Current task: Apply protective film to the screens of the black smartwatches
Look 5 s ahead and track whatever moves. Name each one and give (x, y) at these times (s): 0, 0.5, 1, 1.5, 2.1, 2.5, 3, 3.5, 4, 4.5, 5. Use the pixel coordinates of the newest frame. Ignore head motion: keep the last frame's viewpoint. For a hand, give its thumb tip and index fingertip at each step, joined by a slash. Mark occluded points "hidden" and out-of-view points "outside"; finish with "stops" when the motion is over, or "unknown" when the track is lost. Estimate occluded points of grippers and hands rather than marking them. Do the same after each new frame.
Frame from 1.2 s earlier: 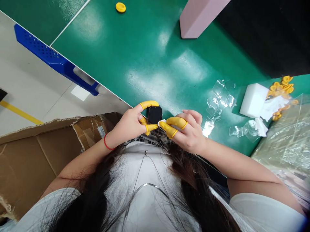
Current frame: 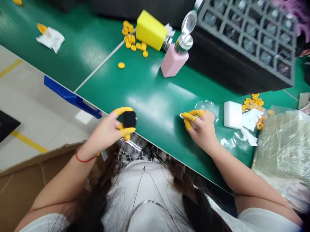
black smartwatch: (129, 119) (115, 92) stops
black smartwatch: hidden hidden hidden (160, 122) (148, 130) (149, 130) (149, 131) (150, 130) (152, 131) stops
white wiping cloth: (183, 115) (192, 116) (192, 116) (192, 116) (192, 116) (192, 116) (192, 116) (192, 116) (192, 116) (150, 127) (149, 137)
white sponge block: (233, 115) (233, 115) (233, 115) (233, 115) (233, 115) (231, 115) (158, 142) (155, 143) (217, 94) (217, 101) (217, 101)
clear plastic backing sheet: (132, 146) (112, 126) (145, 138) (145, 162) (152, 159) (152, 157) (153, 158) (151, 159) (155, 156) (153, 156) (152, 156)
left hand: (136, 130)/(131, 112) (114, 100)/(116, 86) (131, 142)/(132, 131) (138, 145)/(135, 127) (151, 142)/(146, 120) (151, 141)/(145, 121) (150, 143)/(149, 122) (147, 144)/(147, 123) (153, 142)/(150, 122) stops
right hand: (184, 120)/(181, 116) outside outside (162, 120)/(155, 114) (171, 133)/(170, 130) (227, 109)/(237, 105) (163, 147)/(152, 136) (160, 146)/(155, 139) (202, 104)/(211, 84) (158, 130)/(152, 129) (154, 138)/(150, 136)

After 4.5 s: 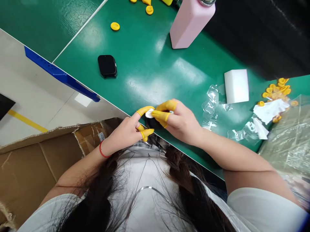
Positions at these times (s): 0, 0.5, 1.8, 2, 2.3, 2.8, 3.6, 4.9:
black smartwatch: (152, 121) (152, 119) (154, 120) (153, 119) (154, 118) (134, 71) (135, 68) (135, 68)
white wiping cloth: (151, 113) (149, 125) (165, 130) (172, 123) (177, 120) stops
clear plastic backing sheet: (152, 145) (152, 145) (153, 144) (153, 145) (154, 146) (146, 150) (160, 129) (154, 148)
left hand: (152, 132)/(149, 109) (150, 132)/(150, 110) (152, 132)/(153, 110) (153, 131)/(153, 109) (152, 133)/(148, 105) (136, 144)/(137, 149) (157, 127)/(174, 120) (157, 135)/(144, 110)
right hand: (160, 117)/(154, 116) (155, 126)/(150, 124) (169, 136)/(165, 132) (176, 126)/(173, 125) (161, 128)/(163, 107) (139, 83)/(133, 53) outside (198, 90)/(206, 74)

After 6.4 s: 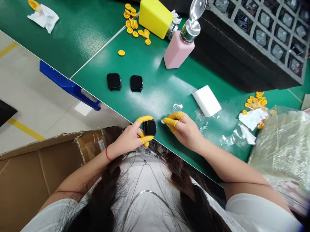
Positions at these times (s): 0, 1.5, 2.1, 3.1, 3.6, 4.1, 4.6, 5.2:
black smartwatch: (150, 128) (151, 129) (151, 127) (157, 85) stops
black smartwatch: hidden hidden hidden hidden hidden hidden (148, 139) (153, 136)
white wiping cloth: (164, 121) (152, 120) (178, 126) stops
white sponge block: (207, 101) (207, 101) (207, 101) (207, 101) (207, 101) (207, 101) (207, 101) (203, 96)
clear plastic backing sheet: (149, 150) (150, 151) (150, 150) (154, 141) (149, 138) (145, 136) (147, 164) (156, 157)
left hand: (153, 137)/(149, 119) (152, 139)/(148, 119) (152, 138)/(149, 116) (150, 131)/(161, 122) (155, 126)/(163, 120) (154, 123)/(160, 113) (157, 150)/(151, 121) (159, 147)/(155, 123)
right hand: (166, 124)/(161, 123) (158, 123)/(152, 123) (165, 133)/(164, 120) outside outside unknown

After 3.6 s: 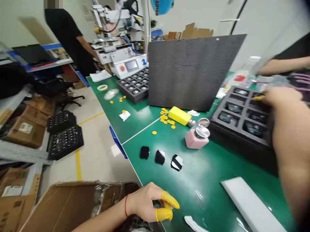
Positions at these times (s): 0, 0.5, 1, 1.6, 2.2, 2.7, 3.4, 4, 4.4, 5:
black smartwatch: hidden hidden outside (169, 231) (170, 225) (171, 227) (173, 229) outside outside (176, 231)
white wiping cloth: (195, 225) (195, 225) (195, 225) (195, 225) (195, 225) (195, 225) (177, 220) (169, 222) (170, 222) (179, 221)
white sponge block: (252, 206) (252, 206) (252, 206) (235, 188) outside outside (250, 215) stops
clear plastic backing sheet: outside (156, 226) outside outside hidden hidden outside outside outside outside
left hand: (169, 216)/(178, 211) (167, 211)/(175, 198) outside/(167, 205) outside/(173, 208) outside/(174, 213) outside/(175, 214) outside/(172, 210) outside/(175, 217) outside/(177, 214) outside/(176, 209)

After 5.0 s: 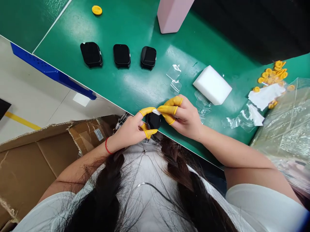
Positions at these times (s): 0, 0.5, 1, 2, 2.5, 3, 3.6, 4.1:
black smartwatch: (154, 121) (153, 120) (154, 120) (134, 100) stops
white wiping cloth: (156, 112) (156, 131) (175, 116) (189, 99) stops
clear plastic backing sheet: (149, 144) (148, 144) (149, 145) (131, 131) (131, 138) (124, 128) (127, 136) (126, 138)
printed protective screen film: hidden hidden hidden hidden (132, 119) (137, 104) (134, 99) (133, 98)
right hand: (165, 114)/(159, 112) (164, 137)/(159, 134) (178, 117)/(174, 117) (142, 142)/(138, 138) (142, 119)/(143, 115) (146, 103)/(151, 105) (137, 90)/(143, 96) (134, 91)/(143, 96)

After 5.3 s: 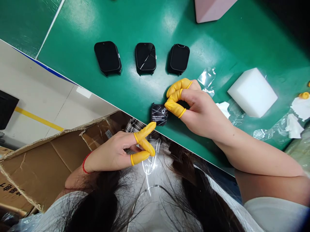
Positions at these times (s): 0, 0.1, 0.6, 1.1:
clear plastic backing sheet: (151, 160) (151, 159) (149, 158) (146, 154)
left hand: (148, 153)/(153, 154) (148, 154)/(153, 154) (144, 155)/(157, 135) (141, 152)/(147, 119)
right hand: (160, 106)/(172, 111) (159, 106)/(171, 111) (174, 96)/(173, 100) (180, 92)/(173, 97)

